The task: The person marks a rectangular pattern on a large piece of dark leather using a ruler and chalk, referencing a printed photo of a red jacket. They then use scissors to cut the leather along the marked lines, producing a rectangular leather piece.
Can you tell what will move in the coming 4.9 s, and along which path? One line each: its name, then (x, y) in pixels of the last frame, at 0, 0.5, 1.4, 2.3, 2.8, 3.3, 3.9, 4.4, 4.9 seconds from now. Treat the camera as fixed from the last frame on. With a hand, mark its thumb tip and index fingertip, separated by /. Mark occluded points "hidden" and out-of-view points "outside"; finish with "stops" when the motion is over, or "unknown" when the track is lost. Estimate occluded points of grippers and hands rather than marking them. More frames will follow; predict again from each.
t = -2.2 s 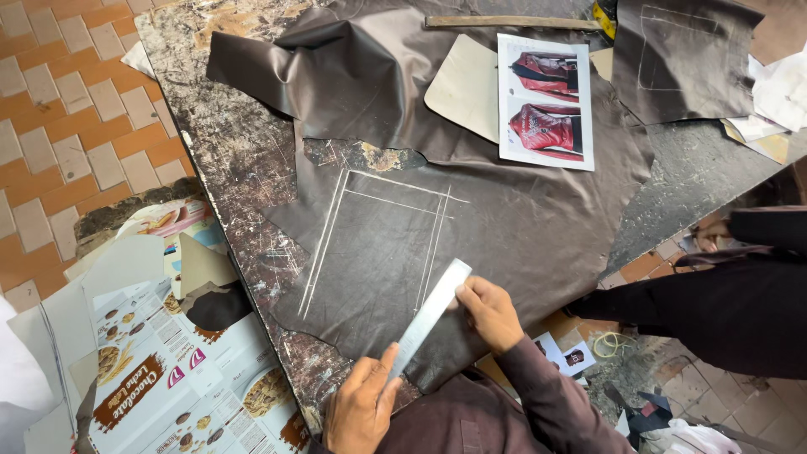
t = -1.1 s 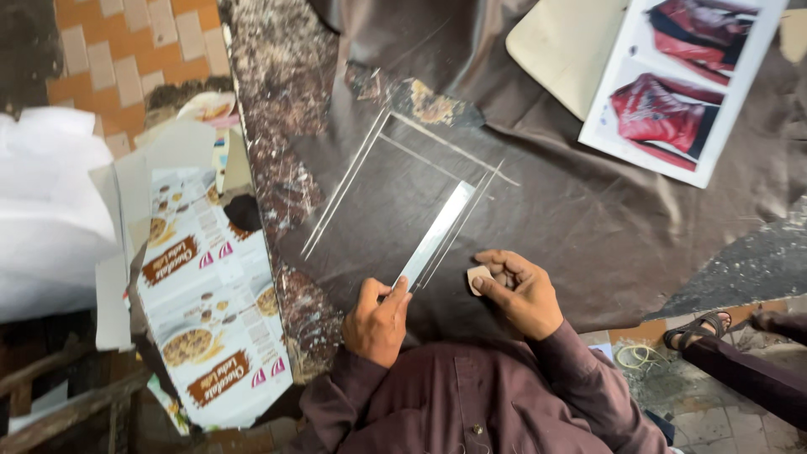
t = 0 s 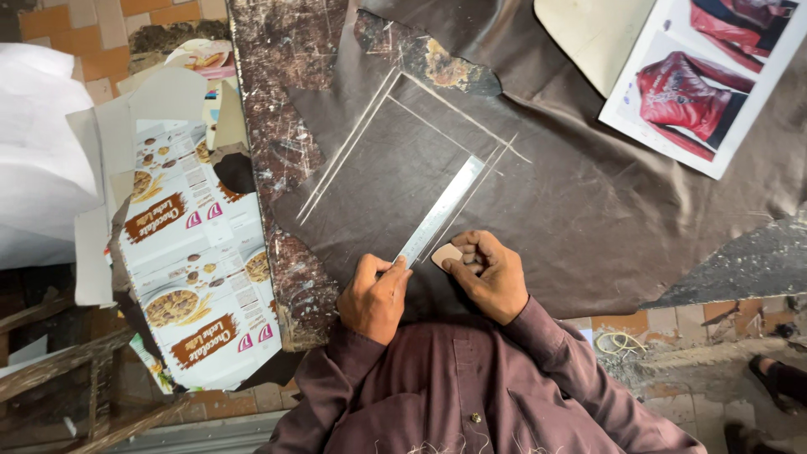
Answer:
steel ruler: (435, 217) (425, 222) (303, 145) (311, 138) (306, 138) (305, 142) (306, 151) (241, 144) (372, 73)
beige tailor's chalk: (446, 256) (417, 266) (431, 235) (429, 225) (426, 225) (307, 181) (334, 171) (357, 161) hidden
printed photo of a red jacket: (706, 58) (706, 58) (706, 58) (706, 58) (706, 58) (706, 58) (706, 58) (706, 58) (750, 31)
left hand: (409, 275)/(403, 257) (393, 282)/(387, 268) (278, 193)/(268, 174) (286, 189)/(275, 182) (283, 189)/(271, 182) (282, 194)/(272, 185) (280, 203)/(270, 193) (242, 224)/(224, 212) (332, 132)/(334, 105)
right hand: (447, 261)/(452, 247) (417, 277)/(417, 255) (432, 243)/(435, 224) (430, 230)/(436, 213) (427, 230)/(433, 215) (312, 188)/(311, 166) (301, 194)/(296, 177) (365, 168)/(365, 143) (704, 128)/outside

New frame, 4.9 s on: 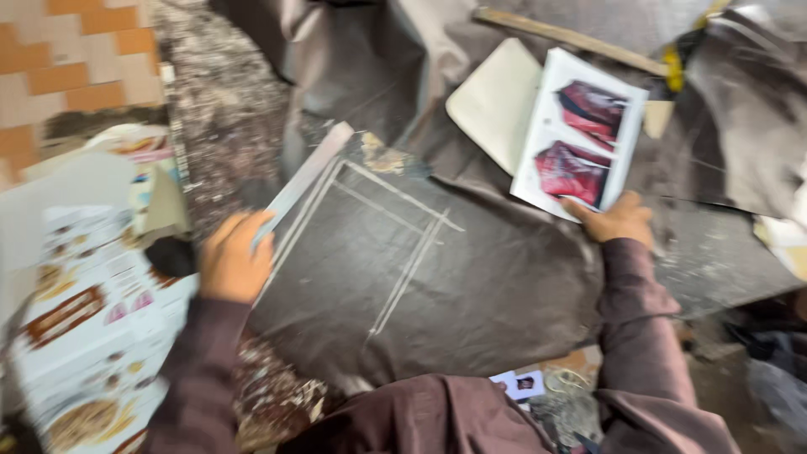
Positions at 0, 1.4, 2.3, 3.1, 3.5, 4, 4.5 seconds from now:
steel ruler: (300, 184) (284, 171) stops
printed photo of a red jacket: (581, 136) (363, 216) (367, 219) (374, 219) (376, 219) (373, 217) (366, 220)
left hand: (266, 238)/(266, 215) (308, 270)/(300, 234) (312, 270)/(306, 236) stops
right hand: (565, 208)/(631, 204) (416, 248)/(423, 225) (414, 255)/(427, 228) (401, 275)/(430, 223) stops

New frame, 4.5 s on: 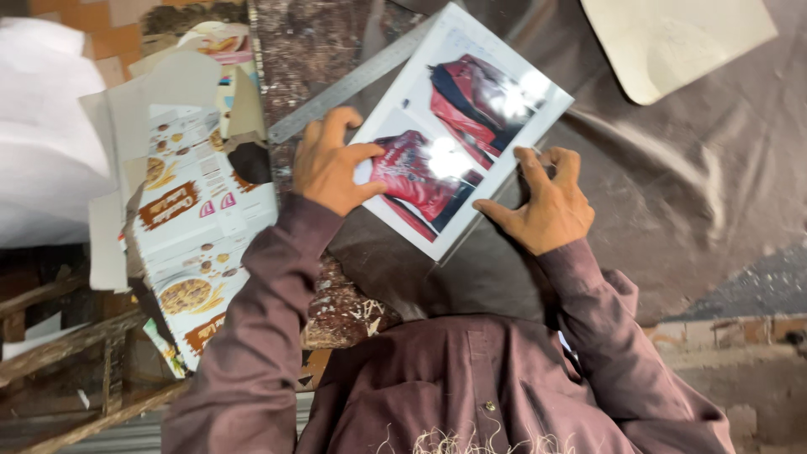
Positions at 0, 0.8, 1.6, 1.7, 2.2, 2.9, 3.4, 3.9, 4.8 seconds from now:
beige tailor's chalk: hidden (365, 185) (330, 182) (360, 191) (516, 240) hidden hidden (684, 379) outside
printed photo of a red jacket: (449, 132) (467, 125) (471, 121) (469, 117) (462, 131) (561, 87) (703, 167) (766, 263) (652, 393)
left hand: (380, 189)/(378, 152) (352, 170)/(386, 142) (347, 170)/(386, 141) (347, 168)/(387, 138) (355, 172)/(390, 140) (337, 158)/(324, 127) (322, 251)/(317, 238) (326, 268)/(323, 254) (264, 260)/(266, 254)
right hand: (477, 209)/(521, 151) (368, 187)/(372, 172) (336, 193)/(338, 182) (352, 206)/(358, 198) (522, 233)/(513, 221) (572, 172)/(559, 186) (722, 234)/(715, 227) (716, 338)/(712, 348) (585, 448)/(581, 446)

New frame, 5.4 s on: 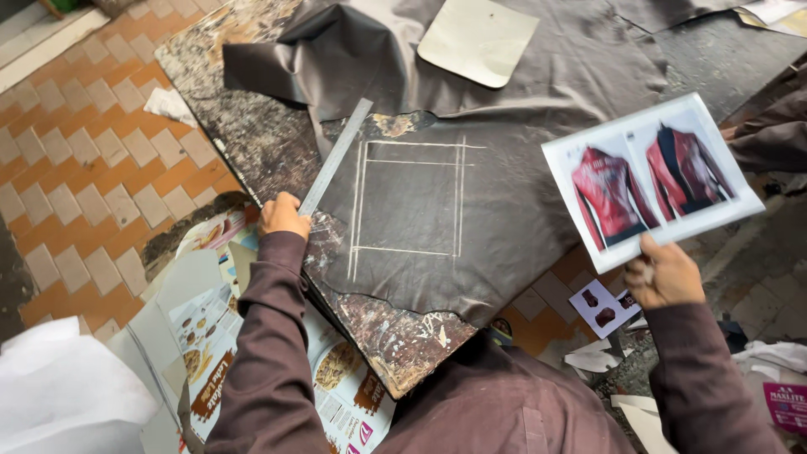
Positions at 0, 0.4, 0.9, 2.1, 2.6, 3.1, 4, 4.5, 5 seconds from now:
steel ruler: (334, 160) (329, 167) (371, 186) (386, 178) (378, 186) (374, 237) stops
printed photo of a red jacket: (651, 180) (582, 126) stops
left hand: (314, 210)/(296, 192) (295, 200)/(287, 195) (325, 167)/(323, 161) (325, 155)/(323, 153) (321, 161)/(320, 160) (320, 214)/(318, 212) (318, 219)/(316, 217) stops
right hand: (640, 222)/(637, 223) (598, 245)/(588, 242) (594, 286)/(586, 286) (573, 311)/(567, 316) (570, 309)/(563, 311) (566, 308)/(559, 310) (569, 317)/(564, 319) stops

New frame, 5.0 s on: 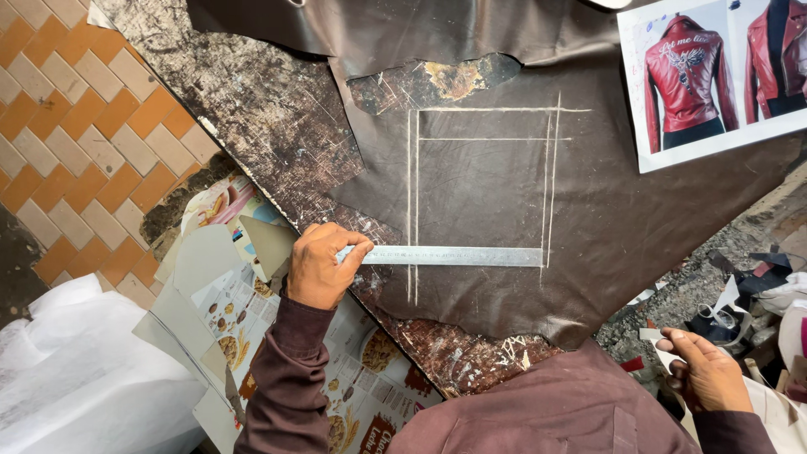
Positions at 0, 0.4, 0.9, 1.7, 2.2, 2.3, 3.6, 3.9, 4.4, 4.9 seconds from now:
steel ruler: (441, 256) (439, 256) (438, 257) (438, 255) (418, 245) (422, 240) (362, 117) stops
beige tailor's chalk: (651, 334) (678, 328) (579, 264) (570, 281) hidden hidden hidden hidden hidden hidden
printed photo of a red jacket: (733, 69) (733, 69) (733, 69) (733, 69) (733, 69) (733, 69) (657, 117) (512, 274) (472, 250) (471, 242)
left hand: (367, 244)/(364, 240) (368, 246)/(366, 241) (371, 247)/(369, 241) (371, 246)/(368, 240) (343, 256)/(338, 252) (346, 260)/(342, 256) (483, 186)/(482, 158) (617, 262)/(637, 206) (538, 261)/(548, 189) (545, 247)/(560, 177)
right hand: (674, 326)/(660, 323) (674, 320)/(676, 302) (577, 266)/(594, 249) (568, 285)/(573, 266) (578, 298)/(564, 249) (571, 266)/(566, 218) (592, 238)/(634, 175) (567, 361)/(557, 308) (594, 346)/(587, 332) (542, 316)/(542, 335)

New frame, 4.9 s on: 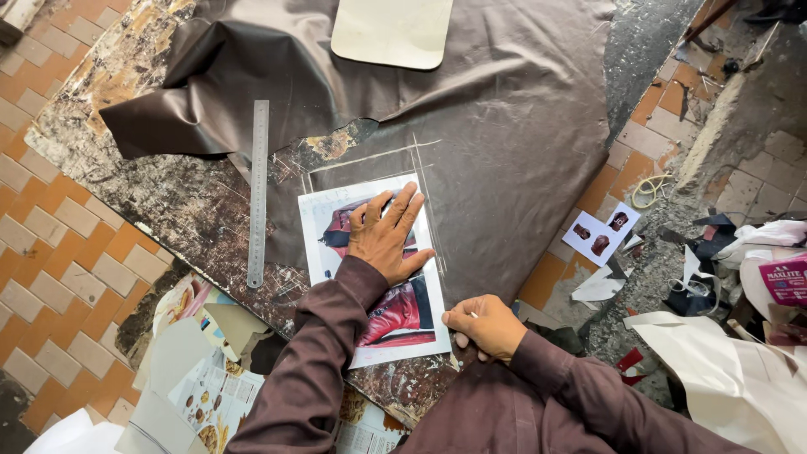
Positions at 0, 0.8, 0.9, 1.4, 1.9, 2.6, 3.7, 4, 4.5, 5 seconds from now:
beige tailor's chalk: hidden hidden hidden hidden hidden hidden hidden (454, 172) (427, 173) (416, 162)
printed photo of a red jacket: (375, 269) (376, 266) (376, 265) (376, 265) (377, 264) (389, 249) (381, 269) (375, 258) stops
left hand: (429, 255)/(418, 197) (425, 239)/(416, 189) (425, 237)/(414, 186) (425, 237)/(414, 186) (427, 248)/(415, 186) (424, 266)/(410, 188) (433, 259)/(418, 183) (431, 256)/(412, 177) (427, 256)/(407, 177) (428, 260)/(405, 174)
right hand: (445, 315)/(452, 332) (438, 318)/(448, 335) (440, 315)/(453, 334) (442, 314)/(451, 331) (444, 312)/(454, 328) (446, 320)/(456, 306) unknown

